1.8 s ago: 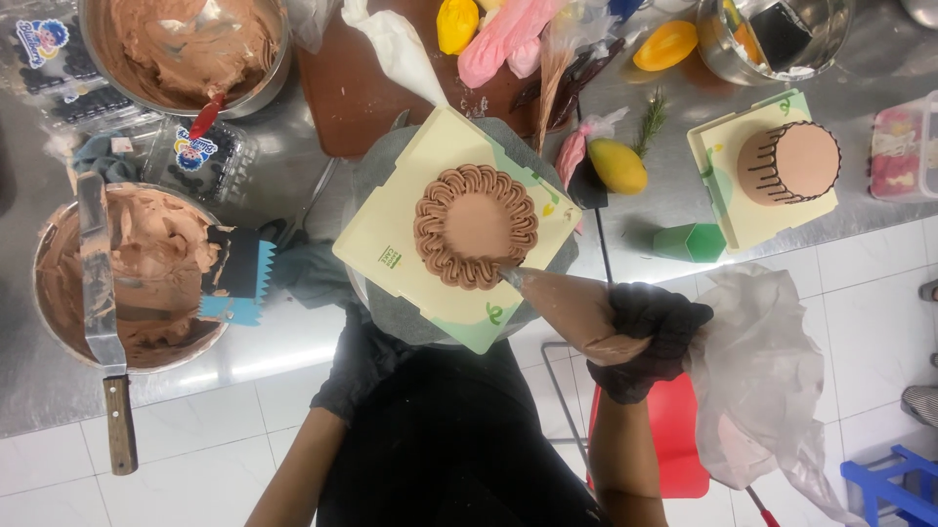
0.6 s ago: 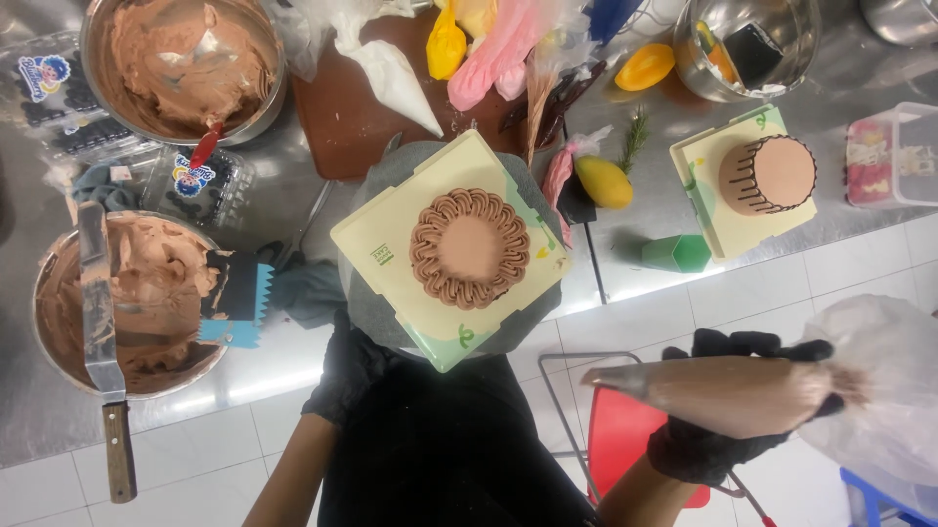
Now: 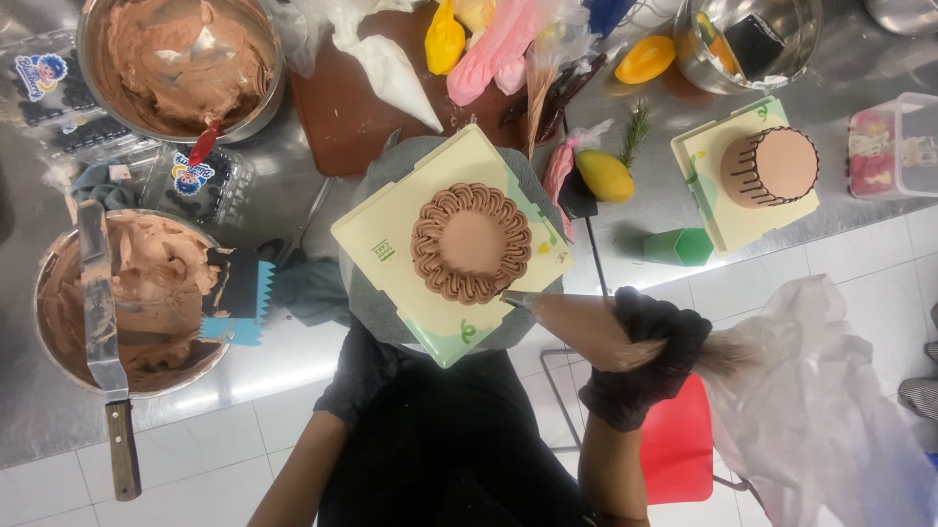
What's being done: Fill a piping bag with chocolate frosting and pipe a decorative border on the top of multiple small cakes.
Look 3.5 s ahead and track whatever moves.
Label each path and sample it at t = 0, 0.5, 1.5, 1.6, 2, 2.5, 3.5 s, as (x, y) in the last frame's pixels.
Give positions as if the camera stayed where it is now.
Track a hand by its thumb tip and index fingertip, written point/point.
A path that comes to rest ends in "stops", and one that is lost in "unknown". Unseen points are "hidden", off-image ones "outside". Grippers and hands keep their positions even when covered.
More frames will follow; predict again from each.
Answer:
chocolate frosting piping bag: (616, 335) (580, 319) (589, 324) (592, 327) (600, 326) (603, 329) (726, 396)
left hand: (364, 309)/(391, 315) (367, 308)/(399, 301) (369, 306)/(401, 302) (369, 308)/(398, 306) (360, 305)/(385, 310) (343, 301)/(385, 314) (345, 229)/(329, 196)
right hand: (699, 330)/(659, 346) (588, 328)/(610, 311) (661, 339)/(621, 336) (662, 340)/(621, 337) (609, 333)/(626, 335) (608, 337)/(631, 331) (831, 414)/(786, 426)

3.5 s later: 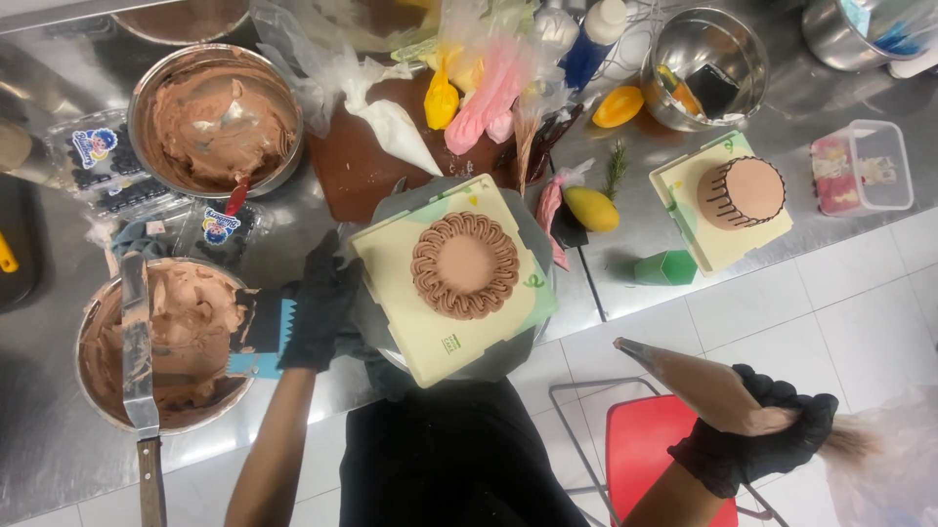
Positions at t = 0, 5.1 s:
small chocolate drip cake on square board: (742, 193) (814, 222)
left hand: (355, 268)/(339, 239) (777, 276)/(792, 286)

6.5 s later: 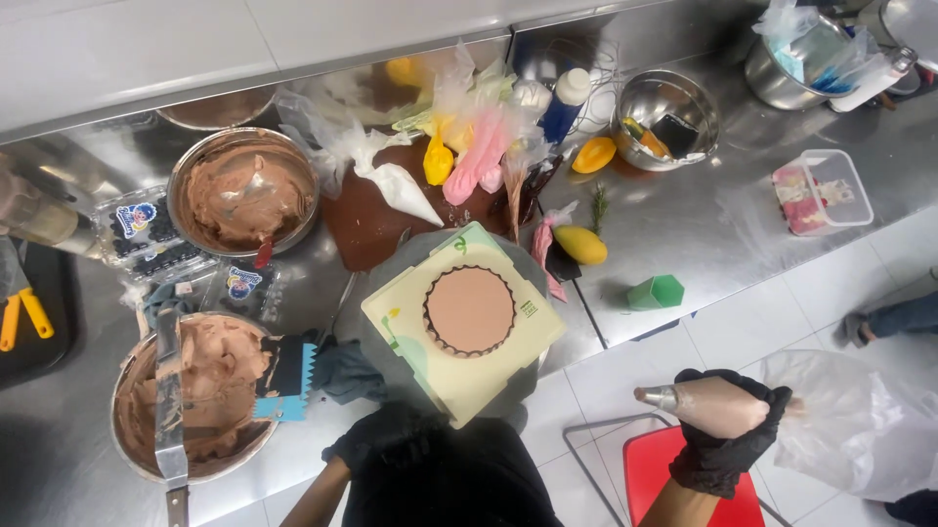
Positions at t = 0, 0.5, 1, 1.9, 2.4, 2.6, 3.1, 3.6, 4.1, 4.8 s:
chocolate frosting piping bag: (725, 407) (649, 361) (565, 354) (552, 351) (561, 352) (563, 357) (567, 350) stops
left hand: (421, 422)/(422, 424) (420, 420)/(436, 412) (368, 397)/(390, 396) (396, 400)/(429, 402) (376, 396)/(415, 399) (365, 399)/(414, 402) (371, 398)/(403, 392) (360, 399)/(404, 409) (351, 401)/(396, 392) (359, 401)/(403, 401)
right hand: (778, 415)/(748, 404) (727, 342)/(695, 333) (631, 321)/(603, 349) (600, 327)/(581, 349) (616, 327)/(598, 355) (625, 333)/(599, 357) (614, 326)/(603, 351) (612, 321)/(602, 343) (623, 327)/(606, 353) (617, 324)/(603, 340)

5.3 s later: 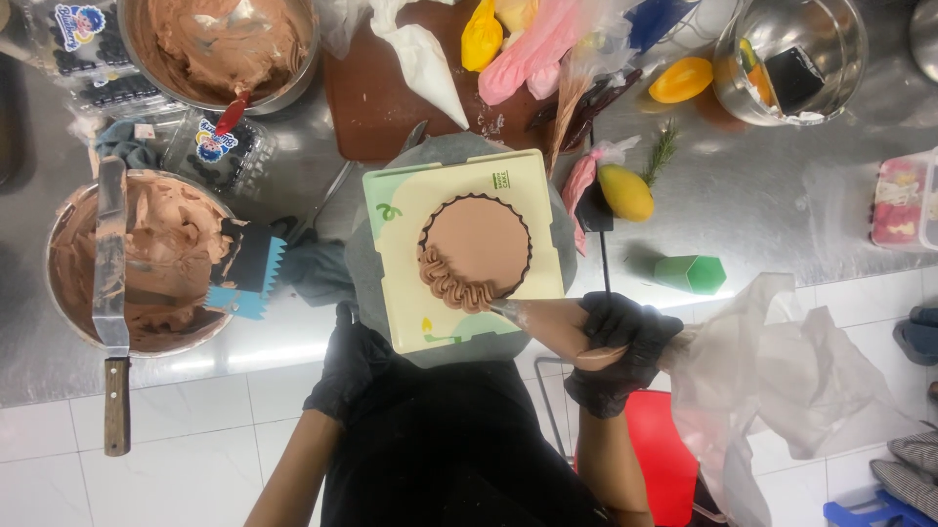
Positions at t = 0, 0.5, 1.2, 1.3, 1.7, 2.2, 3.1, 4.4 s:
left hand: (340, 304)/(377, 342) (348, 309)/(396, 318) (351, 303)/(400, 314) (346, 304)/(398, 315) (349, 301)/(405, 310) (349, 306)/(398, 308) (360, 300)/(408, 308) (334, 305)/(394, 310)
right hand: (656, 320)/(634, 335) (653, 311)/(630, 325) (652, 312)/(626, 327) (651, 311)/(630, 326) (651, 304)/(630, 319) (653, 304)/(628, 316) (631, 319)/(614, 328) (645, 317)/(618, 330)

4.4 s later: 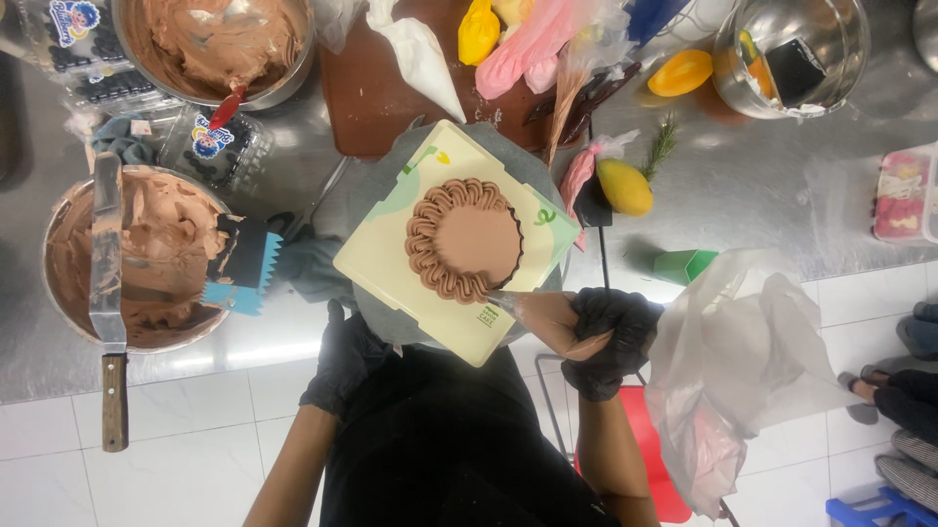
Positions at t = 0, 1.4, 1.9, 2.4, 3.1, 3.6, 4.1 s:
chocolate frosting piping bag: (577, 322) (690, 332) (576, 301) (570, 301) (578, 304) (576, 315) (579, 317)
left hand: (334, 300)/(394, 305) (347, 293)/(376, 323) (353, 291)/(391, 315) (355, 297)/(402, 306) (352, 298)/(404, 309) (347, 300)/(401, 316) (347, 299)/(391, 311)
right hand: (644, 310)/(616, 324) (778, 336)/(760, 291) (654, 279)/(610, 300) (629, 281)/(595, 302) (633, 286)/(603, 305) (639, 294)/(607, 314) (638, 297)/(611, 319)

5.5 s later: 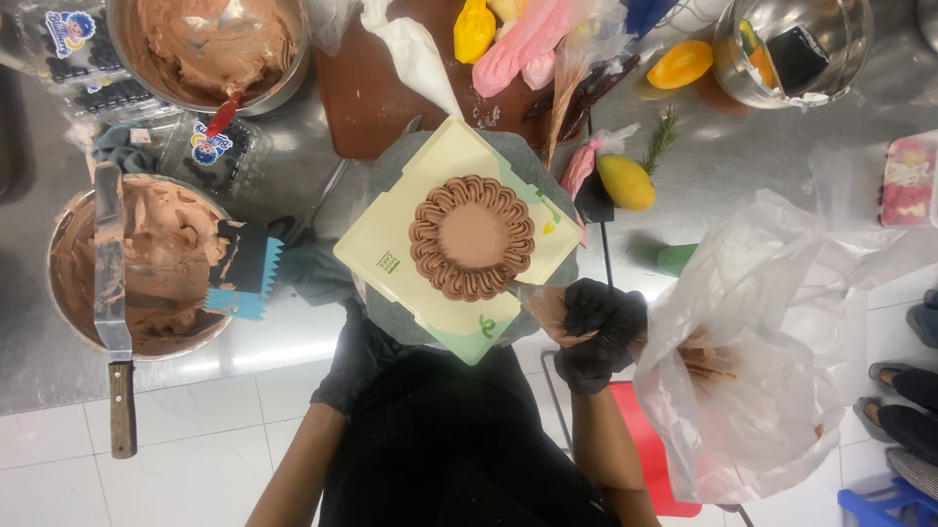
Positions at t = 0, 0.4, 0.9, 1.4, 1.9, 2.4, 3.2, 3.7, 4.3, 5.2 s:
chocolate frosting piping bag: (577, 316) (574, 309) (589, 309) (592, 310) (700, 287) (544, 18) (383, 31) outside outside (420, 71)
left hand: (349, 295)/(403, 295) (349, 295)/(404, 291) (363, 334)/(399, 305) (345, 289)/(399, 299) (324, 287)/(383, 300) (323, 289)/(369, 296) (333, 269)/(296, 253) (360, 266)/(319, 246) (331, 238)/(323, 223) (365, 187)/(346, 173)
right hand: (619, 308)/(598, 316) (628, 303)/(607, 313) (592, 315)/(592, 322) (660, 300)/(639, 304) (802, 278)/(754, 290) outside (368, 12)/(373, 28) outside outside (414, 30)/(416, 62)

